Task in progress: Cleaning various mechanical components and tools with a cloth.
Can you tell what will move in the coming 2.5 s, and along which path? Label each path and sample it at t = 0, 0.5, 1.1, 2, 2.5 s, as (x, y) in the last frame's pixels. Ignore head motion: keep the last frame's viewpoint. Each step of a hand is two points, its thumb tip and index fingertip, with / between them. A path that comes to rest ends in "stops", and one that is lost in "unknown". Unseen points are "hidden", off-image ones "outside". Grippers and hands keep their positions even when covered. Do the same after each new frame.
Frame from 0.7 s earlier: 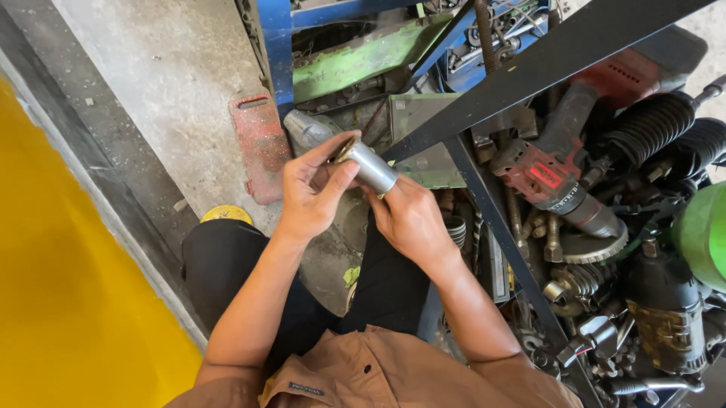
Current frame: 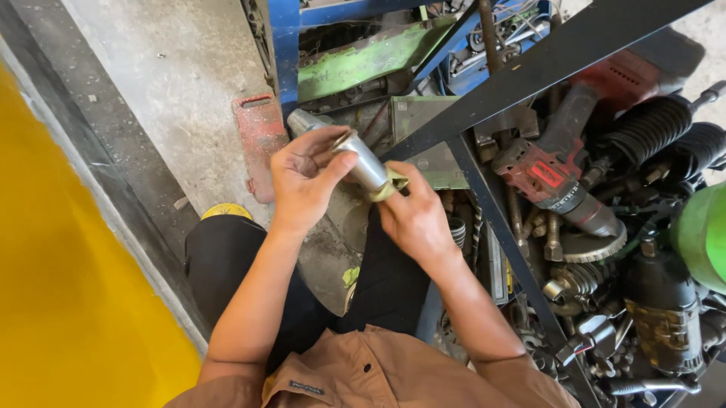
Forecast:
silver metal bushing: (362, 160) (341, 152) (356, 162) (355, 206) (350, 239)
yellow-green cloth: (391, 182) (394, 189) (392, 178) (372, 220) (368, 238)
left hand: (354, 159)/(353, 130) (354, 153)/(328, 117) (363, 183)/(387, 148) (349, 203)/(361, 177) (363, 210)/(360, 228)
right hand: (381, 197)/(378, 182) (407, 205)/(403, 183) (386, 196)/(393, 206) (392, 216)/(378, 199) (365, 251)/(372, 268)

